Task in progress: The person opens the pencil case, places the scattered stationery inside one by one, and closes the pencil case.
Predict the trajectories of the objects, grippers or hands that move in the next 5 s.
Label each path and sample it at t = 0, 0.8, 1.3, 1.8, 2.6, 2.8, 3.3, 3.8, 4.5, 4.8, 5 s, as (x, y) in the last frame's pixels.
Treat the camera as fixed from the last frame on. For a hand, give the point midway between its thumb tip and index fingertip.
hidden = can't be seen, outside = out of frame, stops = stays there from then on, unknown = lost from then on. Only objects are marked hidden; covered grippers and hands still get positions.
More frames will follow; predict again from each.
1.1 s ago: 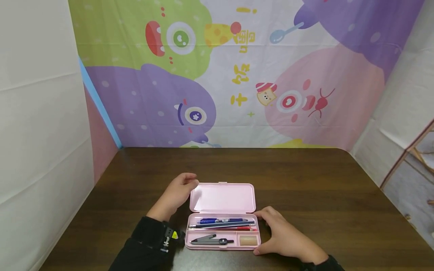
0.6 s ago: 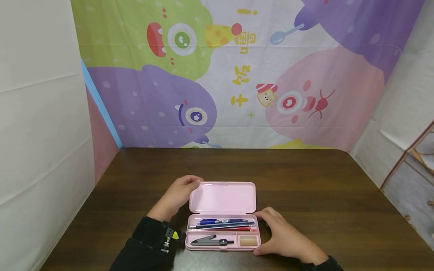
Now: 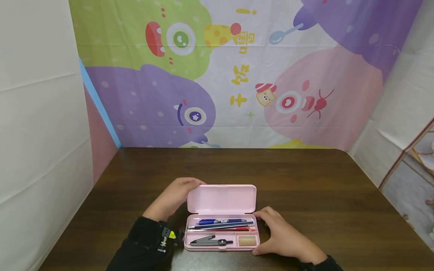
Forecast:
pink pencil case: (222, 219) (222, 223) (224, 227) (225, 230) stops
left hand: (201, 182) (209, 192) (213, 201) (214, 209) (217, 230) (220, 233) (218, 231) (218, 230) (202, 231) (193, 231) (192, 227)

